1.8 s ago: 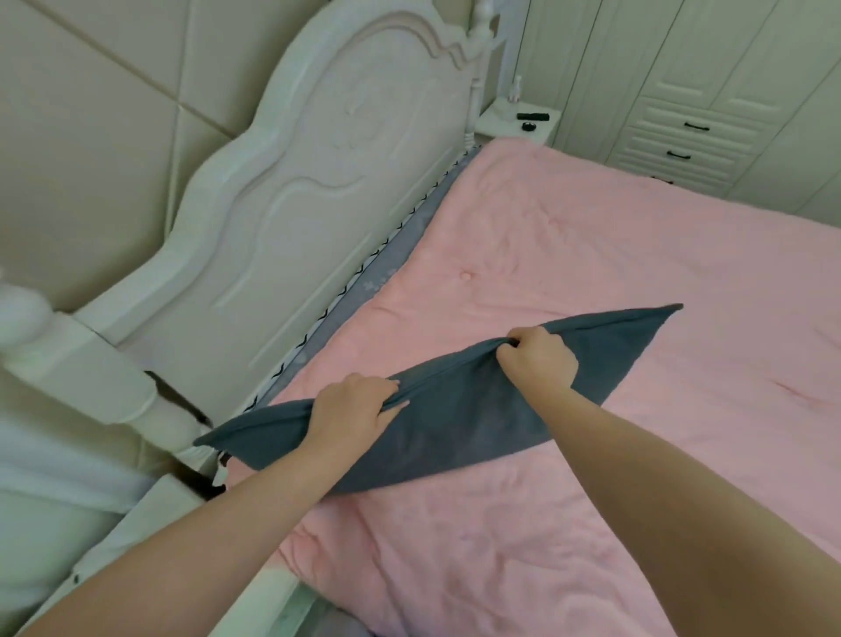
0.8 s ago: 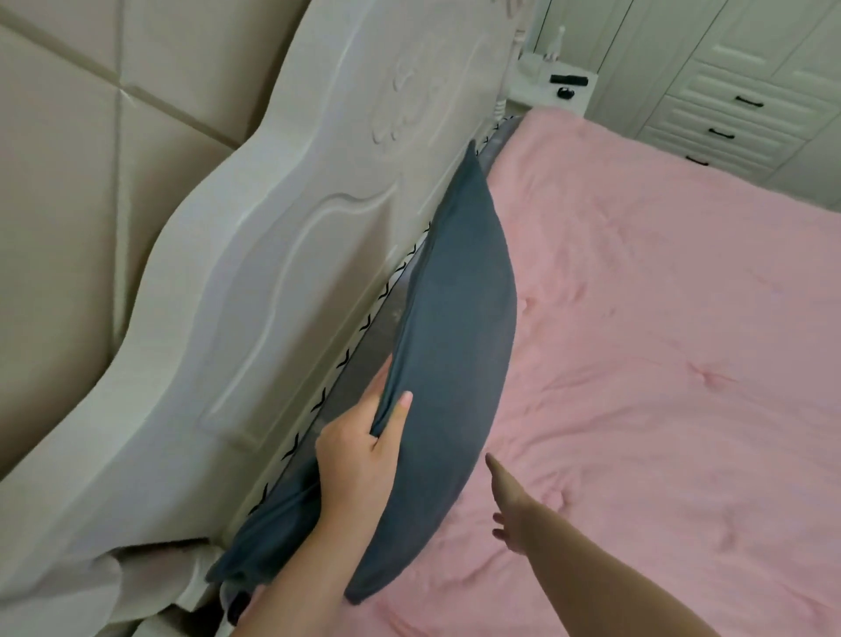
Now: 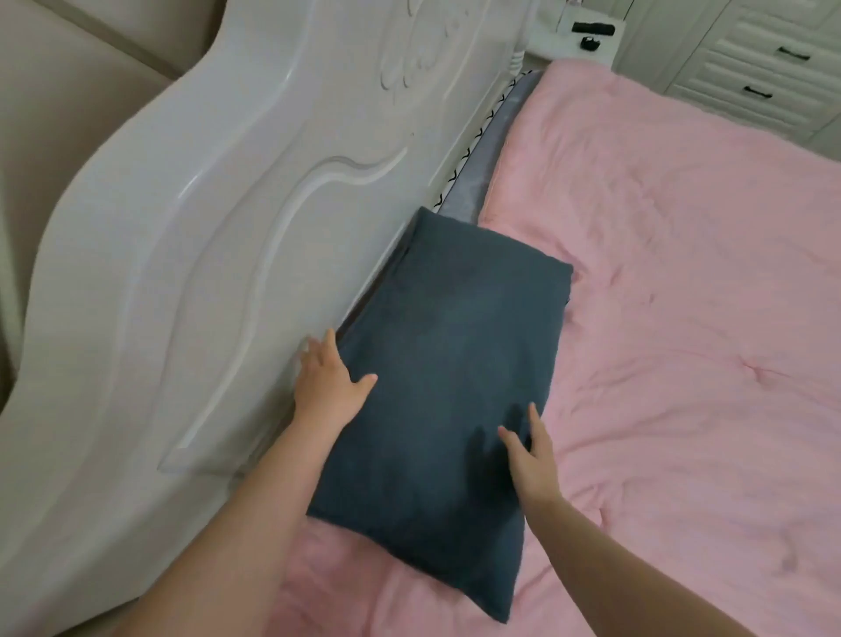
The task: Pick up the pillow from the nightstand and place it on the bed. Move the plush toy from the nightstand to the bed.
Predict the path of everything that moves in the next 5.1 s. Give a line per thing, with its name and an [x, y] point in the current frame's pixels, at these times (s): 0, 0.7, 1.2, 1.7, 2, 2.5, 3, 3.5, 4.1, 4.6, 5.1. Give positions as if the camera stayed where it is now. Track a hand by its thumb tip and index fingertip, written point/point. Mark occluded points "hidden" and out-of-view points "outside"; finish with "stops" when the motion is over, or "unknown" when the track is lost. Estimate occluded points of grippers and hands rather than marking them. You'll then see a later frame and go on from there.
dark teal pillow: [447, 381] [431, 423] stops
pink quilt: [683, 355] [683, 355] [683, 355] [683, 355] [683, 355] [683, 355] [683, 355] outside outside outside outside
left hand: [372, 371]/[327, 333] [387, 594]/[367, 543] outside outside outside outside outside outside outside outside outside
right hand: [497, 428]/[527, 403] [484, 621]/[473, 577] outside outside outside outside outside outside outside outside outside

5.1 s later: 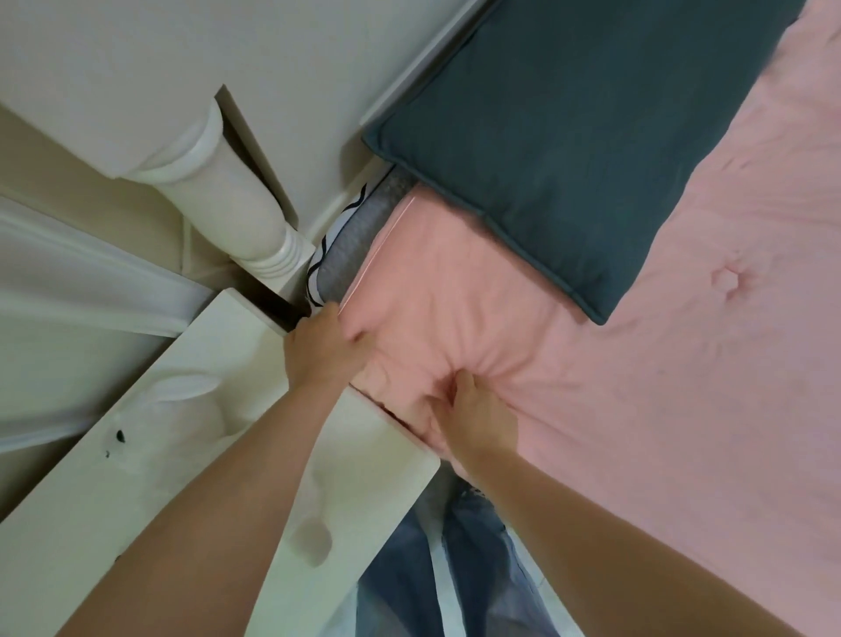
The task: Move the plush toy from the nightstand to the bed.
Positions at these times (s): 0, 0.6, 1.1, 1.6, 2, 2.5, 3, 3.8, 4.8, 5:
pink quilt: [657, 374] [677, 367] [687, 357] [723, 374] [756, 382] [753, 377] [763, 393] [786, 388] [799, 361] [649, 382]
left hand: [369, 330]/[344, 332] [394, 293]/[349, 276] [365, 281]/[331, 260] [506, 464]/[529, 383] [483, 477]/[507, 459] [593, 494]/[606, 477] [627, 509]/[622, 469] [630, 460]/[631, 447] [559, 492]/[568, 464] [480, 464]/[495, 439]
right hand: [435, 394]/[456, 387] [452, 418]/[488, 393] [443, 401]/[448, 398] [522, 482]/[546, 452] [532, 474]/[526, 481] [636, 580]/[662, 546] [687, 529]/[695, 534] [704, 529]/[695, 514] [574, 513]/[552, 497] [524, 487]/[496, 481]

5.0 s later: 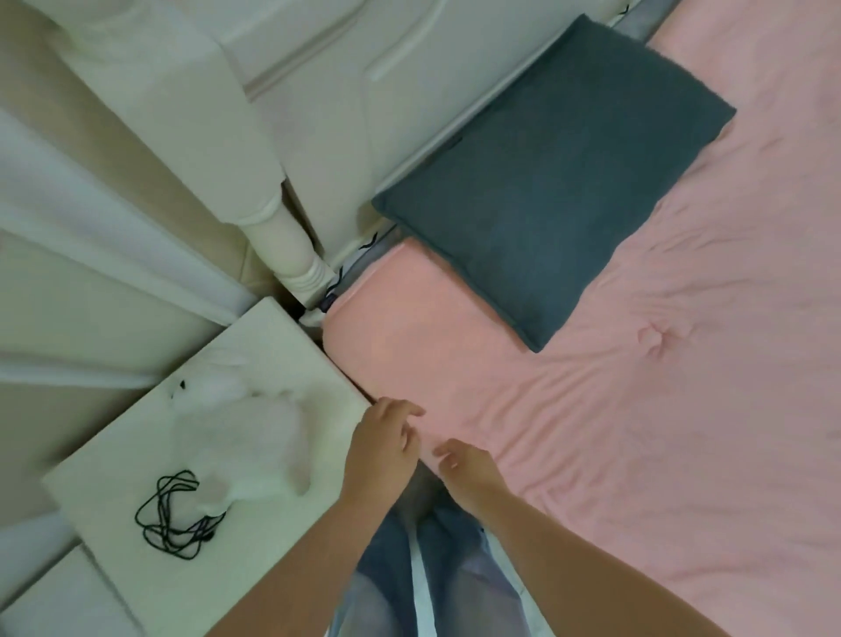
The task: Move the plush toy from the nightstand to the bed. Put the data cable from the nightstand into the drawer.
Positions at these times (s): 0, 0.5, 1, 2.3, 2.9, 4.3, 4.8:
white plush lamb: [239, 440] [239, 440] [244, 418] [412, 293] [354, 400] stops
left hand: [411, 426]/[425, 411] [230, 457]/[183, 434] [233, 455]/[218, 462] [419, 346]/[390, 315] [357, 375]/[368, 360] outside [288, 623]/[261, 590]
right hand: [451, 459]/[434, 455] [279, 460]/[307, 403] [255, 461]/[290, 406] [450, 364]/[440, 307] [401, 389]/[389, 348] [327, 634]/[326, 609] [334, 567]/[309, 540]

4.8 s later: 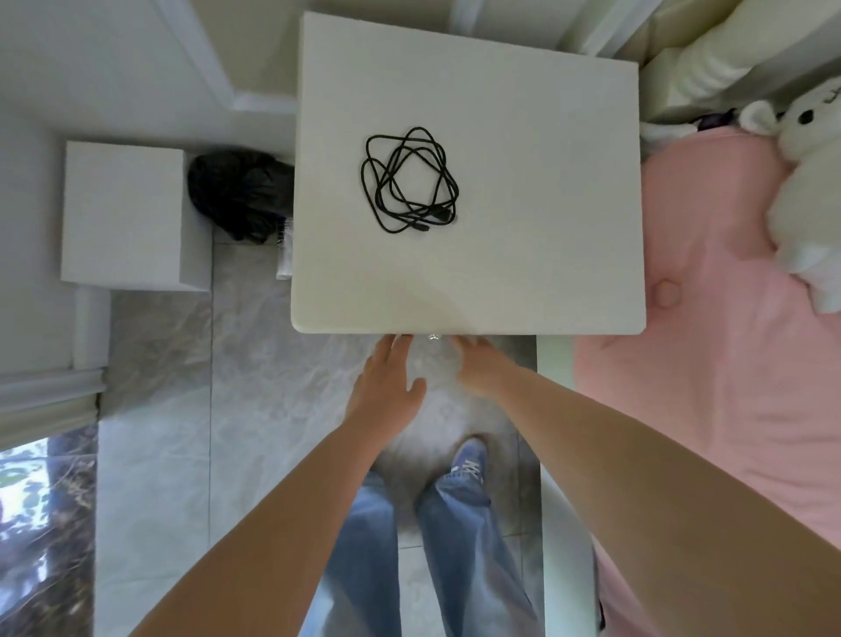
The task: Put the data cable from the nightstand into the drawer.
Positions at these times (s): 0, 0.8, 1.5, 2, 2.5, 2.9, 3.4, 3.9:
coiled black data cable: [410, 181] [410, 181] [410, 181] [410, 181] [410, 181] [410, 181] [418, 243] [461, 407]
wooden drawer with white front: [434, 336] [446, 339] [465, 372] [462, 405] stops
left hand: [420, 377]/[409, 327] [416, 372]/[429, 327] [415, 418]/[420, 396] [417, 474]/[421, 456] [426, 386]/[434, 384] [397, 237]/[417, 182] [395, 280]/[393, 269] [444, 443]/[445, 429]
right hand: [467, 374]/[447, 331] [464, 361]/[448, 332] [504, 433]/[500, 393] [509, 478]/[497, 457] [497, 451]/[489, 424] [478, 417]/[466, 387] [484, 402]/[470, 377] [471, 395]/[475, 373]

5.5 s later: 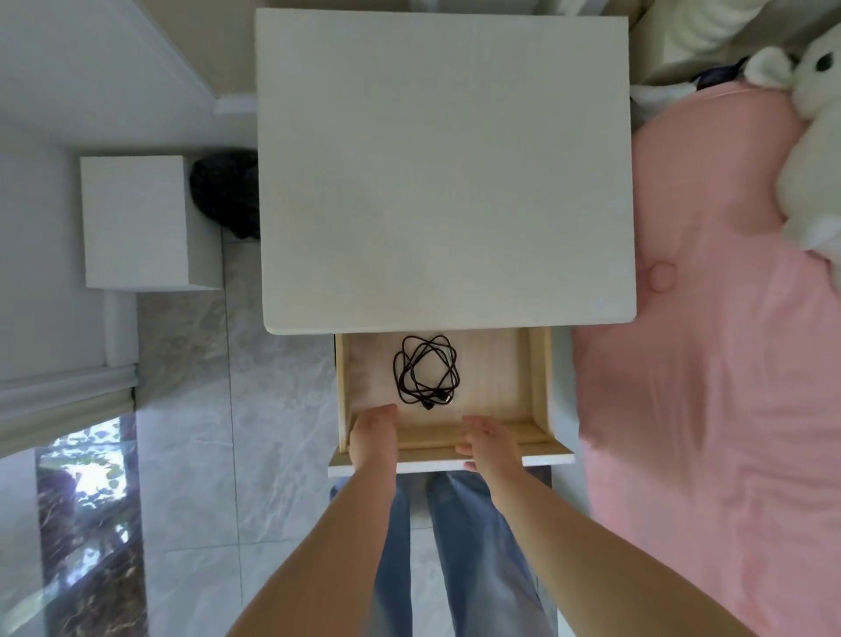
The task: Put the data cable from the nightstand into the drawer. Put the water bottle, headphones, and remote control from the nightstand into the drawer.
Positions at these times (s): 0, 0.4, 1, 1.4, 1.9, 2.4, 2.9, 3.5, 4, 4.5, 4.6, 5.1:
wooden drawer with white front: [447, 397] [447, 397] [444, 358] [445, 336] [444, 332] [444, 332] hidden hidden hidden hidden hidden hidden

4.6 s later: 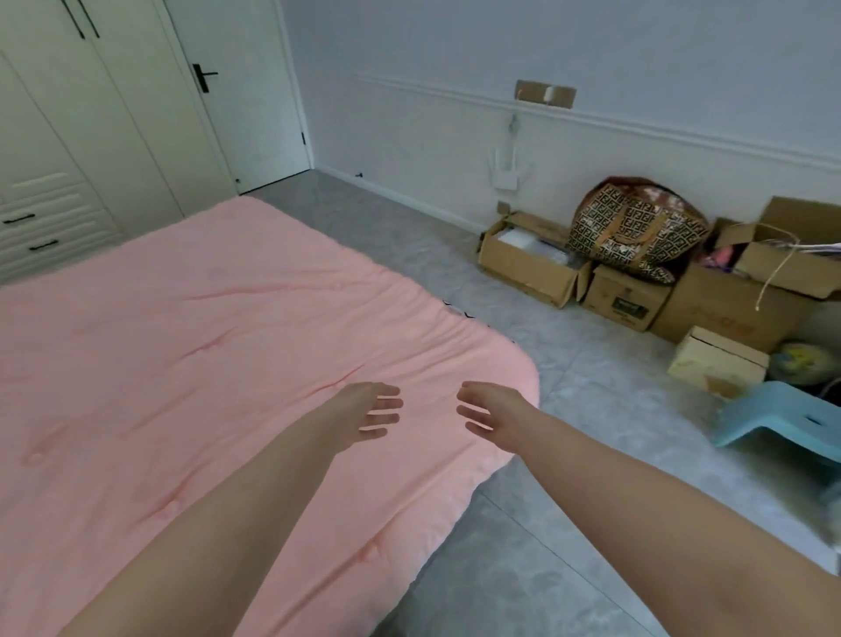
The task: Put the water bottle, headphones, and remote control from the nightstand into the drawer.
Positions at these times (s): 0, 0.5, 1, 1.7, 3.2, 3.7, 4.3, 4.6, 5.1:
left hand: [393, 393]/[401, 395] [475, 321]/[482, 324] [559, 268]/[568, 268] [576, 223]/[582, 225] [504, 151]/[506, 154] [459, 140]/[460, 140] [391, 121]/[391, 125] [373, 116]/[374, 118] [345, 114]/[346, 114]
right hand: [460, 393]/[460, 386] [545, 331]/[545, 328] [630, 280]/[631, 278] [621, 220]/[618, 220] [522, 136]/[519, 141] [475, 129]/[473, 129] [408, 115]/[407, 116] [386, 111]/[385, 113] [354, 108]/[353, 108]

